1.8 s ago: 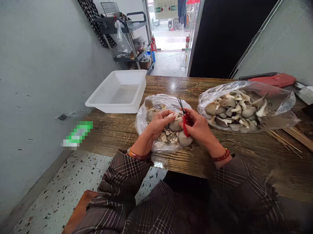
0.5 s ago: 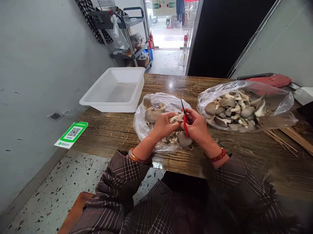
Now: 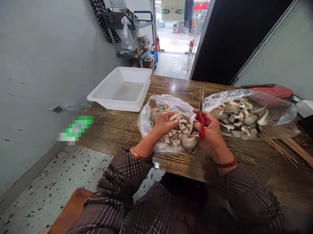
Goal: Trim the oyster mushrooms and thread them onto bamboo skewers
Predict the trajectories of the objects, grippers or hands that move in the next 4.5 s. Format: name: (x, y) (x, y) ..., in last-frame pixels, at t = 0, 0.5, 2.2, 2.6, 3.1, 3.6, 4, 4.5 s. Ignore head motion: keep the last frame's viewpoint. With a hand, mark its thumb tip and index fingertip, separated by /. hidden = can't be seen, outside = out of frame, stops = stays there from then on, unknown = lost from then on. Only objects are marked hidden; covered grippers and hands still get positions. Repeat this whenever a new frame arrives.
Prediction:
red-handled scissors: (201, 117) (187, 118) (243, 104) (218, 113) (214, 115) (214, 114) (196, 122) (193, 127)
oyster mushroom: (189, 141) (189, 141) (189, 141) (189, 141) (189, 144) (181, 119) (174, 114) (178, 121)
left hand: (179, 122)/(178, 123) (189, 123)/(188, 117) (203, 100)/(197, 97) (182, 135)/(184, 131) (191, 140)/(196, 142) (182, 115)/(180, 114) (175, 110)/(173, 109) (179, 117)/(177, 112)
right hand: (191, 123)/(192, 112) (185, 123)/(187, 109) (232, 107)/(239, 90) (209, 115)/(213, 101) (207, 115)/(209, 104) (206, 115)/(207, 106) (190, 126)/(190, 116) (188, 131)/(187, 119)

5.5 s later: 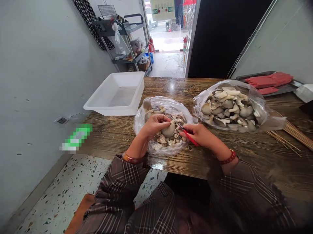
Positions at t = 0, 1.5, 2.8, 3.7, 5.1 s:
red-handled scissors: (185, 133) (188, 115) hidden (183, 119) (186, 114)
oyster mushroom: (169, 129) (175, 123) hidden hidden hidden
small oyster mushroom: (147, 105) (147, 105) hidden (146, 106) (179, 122)
left hand: (172, 124)/(171, 123) (173, 123)/(175, 118) (223, 95)/(229, 82) (147, 104)/(145, 100) (180, 129)/(176, 116)
right hand: (179, 134)/(183, 138) (181, 124)/(183, 113) unknown

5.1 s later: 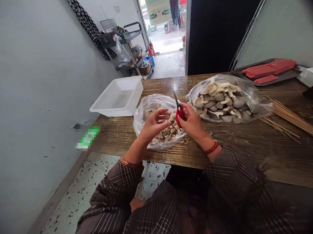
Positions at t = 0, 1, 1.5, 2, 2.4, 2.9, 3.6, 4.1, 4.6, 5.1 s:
red-handled scissors: (179, 110) (175, 124) (175, 125) (177, 114) (177, 114) (179, 113) (182, 111) (204, 96) (202, 97) (195, 102)
small oyster mushroom: (172, 118) (158, 122) (158, 123) (169, 119) (173, 117) (175, 116) (176, 114) hidden hidden hidden
left hand: (172, 124)/(169, 112) (165, 119)/(163, 117) (166, 120)/(163, 118) (173, 119)/(171, 113) (176, 120)/(173, 114) (178, 122)/(176, 112) (177, 117)/(175, 111) (203, 91)/(197, 89) (213, 87)/(216, 82) (149, 110)/(150, 108)
right hand: (177, 116)/(177, 105) (171, 127)/(170, 118) (172, 128)/(171, 127) (172, 122)/(172, 109) (175, 120)/(172, 107) (175, 120)/(172, 110) (174, 118)/(175, 106) (196, 101)/(206, 83) (197, 102)/(204, 87) (187, 107)/(193, 94)

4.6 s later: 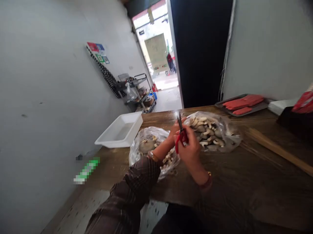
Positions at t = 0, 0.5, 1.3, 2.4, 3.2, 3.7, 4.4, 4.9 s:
red-handled scissors: (181, 132) (179, 135) (174, 137) (171, 141) (171, 141) (169, 146) (167, 145) (172, 149)
large oyster mushroom: (148, 146) (150, 146) (151, 145) (162, 143) (161, 146) (160, 150) (170, 162) (171, 162)
left hand: (192, 122)/(194, 118) (146, 141)/(147, 138) (146, 144)/(145, 145) (155, 148)/(162, 141) (163, 150)/(161, 140) (151, 141)/(161, 141) (157, 149)/(158, 147) (154, 142)/(157, 140)
right hand: (178, 135)/(181, 124) (173, 139)/(176, 129) (171, 143)/(171, 132) (167, 147)/(167, 136) (164, 146)/(169, 137) (162, 152)/(166, 140) (163, 151)/(164, 145) (167, 154)/(168, 147)

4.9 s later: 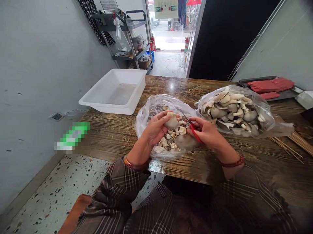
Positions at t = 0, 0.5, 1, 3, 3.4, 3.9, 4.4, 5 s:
red-handled scissors: (191, 126) (188, 120) (186, 122) (231, 104) (223, 109) (203, 113) (199, 119) (197, 119)
large oyster mushroom: (186, 141) (186, 141) (186, 141) (186, 141) (187, 139) (186, 127) (188, 118) (186, 124)
oyster mushroom: (171, 122) (178, 125) (179, 125) hidden hidden hidden hidden hidden
left hand: (172, 115)/(173, 112) (181, 121)/(180, 118) (180, 130)/(182, 119) unknown
right hand: (185, 132)/(184, 123) (181, 127)/(184, 115) (178, 129)/(182, 118) (219, 107)/(229, 94) (213, 113)/(220, 100) (196, 119)/(200, 107) (194, 123)/(196, 110) (189, 127)/(191, 113)

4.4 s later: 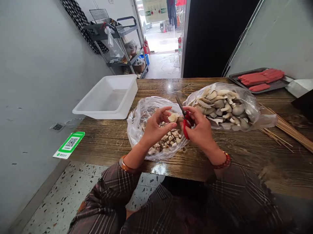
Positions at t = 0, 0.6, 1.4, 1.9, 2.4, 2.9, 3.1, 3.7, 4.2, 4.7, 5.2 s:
red-handled scissors: (184, 118) (183, 118) (180, 120) (177, 122) (182, 118) (189, 115) (185, 116) (176, 126) (177, 129) (182, 122) (179, 131)
large oyster mushroom: (175, 119) (174, 125) (172, 122) (171, 123) (171, 125) (163, 125) (161, 124) (161, 124) (163, 125) (157, 120) (152, 118)
oyster mushroom piece: hidden hidden hidden hidden hidden (180, 123) (178, 125) (175, 136) (175, 138) (174, 137) (171, 138)
left hand: (176, 125)/(173, 113) (172, 124)/(173, 121) (171, 127)/(170, 116) (170, 130)/(172, 116) (169, 129)/(171, 119) (162, 119)/(163, 118) (162, 119)/(164, 119) (161, 117)/(159, 115) (166, 121)/(163, 119) (157, 114)/(157, 114) (150, 111)/(149, 111)
right hand: (180, 123)/(181, 110) (176, 127)/(178, 113) (173, 127)/(177, 114) (170, 128)/(174, 116) (173, 128)/(175, 118) (181, 122)/(181, 113) (176, 125)/(178, 115) (171, 132)/(172, 120) (172, 132)/(170, 125) (175, 129)/(175, 119) (174, 135)/(172, 125)

